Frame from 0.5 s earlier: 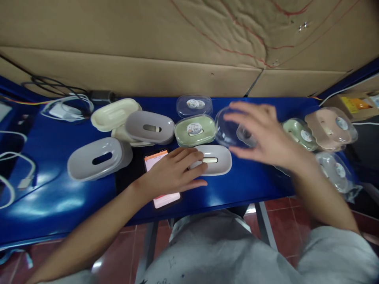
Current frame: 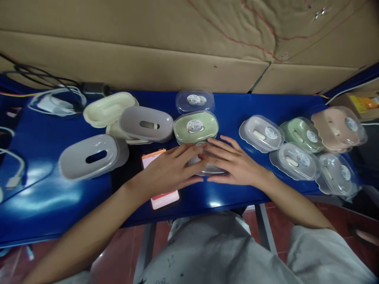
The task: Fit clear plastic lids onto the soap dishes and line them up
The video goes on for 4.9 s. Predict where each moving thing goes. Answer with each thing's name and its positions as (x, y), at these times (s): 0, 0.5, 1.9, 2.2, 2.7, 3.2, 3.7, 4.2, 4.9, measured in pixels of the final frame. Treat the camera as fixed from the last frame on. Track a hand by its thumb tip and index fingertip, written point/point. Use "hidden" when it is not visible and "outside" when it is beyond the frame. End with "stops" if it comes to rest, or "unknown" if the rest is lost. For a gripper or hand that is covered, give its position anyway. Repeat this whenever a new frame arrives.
clear plastic lid: (210, 156) (209, 156) (240, 131) (245, 98) (231, 99) (224, 105) (234, 101) stops
grey soap dish with cream insert: (210, 161) (209, 160) (240, 135) (244, 101) (231, 103) (224, 108) (233, 105) stops
grey slotted soap dish: (147, 124) (147, 124) (147, 124) (147, 124) (149, 125) (150, 121) (201, 161) (199, 157) (214, 154)
cream soap dish tray: (126, 133) (126, 133) (126, 133) (126, 133) (126, 133) (126, 133) (126, 133) (127, 129) (156, 121)
left hand: (202, 175)/(206, 161) (202, 175)/(197, 162) (189, 147)/(191, 129) (180, 138)/(180, 123) (161, 144)/(167, 122) (159, 132)/(164, 127) (210, 178)/(213, 173) (157, 133)/(156, 130) (168, 128)/(166, 126)
right hand: (208, 179)/(198, 159) (209, 177)/(201, 157) (237, 155)/(235, 119) (237, 113)/(244, 86) (225, 111)/(228, 90) (219, 112)/(210, 96) (190, 109)/(182, 108) (225, 156)/(214, 156) (228, 172)/(225, 161)

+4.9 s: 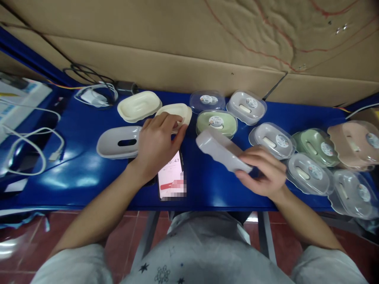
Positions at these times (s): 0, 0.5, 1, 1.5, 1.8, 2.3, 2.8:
grey slotted soap dish: (224, 151) (229, 153) (221, 160) (219, 155) (221, 156) (220, 156) (216, 154)
cream soap dish tray: (174, 118) (211, 166) (216, 167) (217, 160) (219, 157) (218, 155) (215, 155)
left hand: (184, 125)/(182, 123) (220, 197)/(226, 181) (210, 171)/(221, 172) (210, 165)/(218, 166) (211, 166)/(216, 164) (209, 162)/(212, 158) (190, 118)/(196, 101)
right hand: (235, 171)/(234, 159) (234, 174)/(232, 165) (219, 179)/(225, 178) (219, 173)/(218, 166) (219, 178)/(219, 166) (218, 177)/(215, 162) (218, 172)/(212, 163)

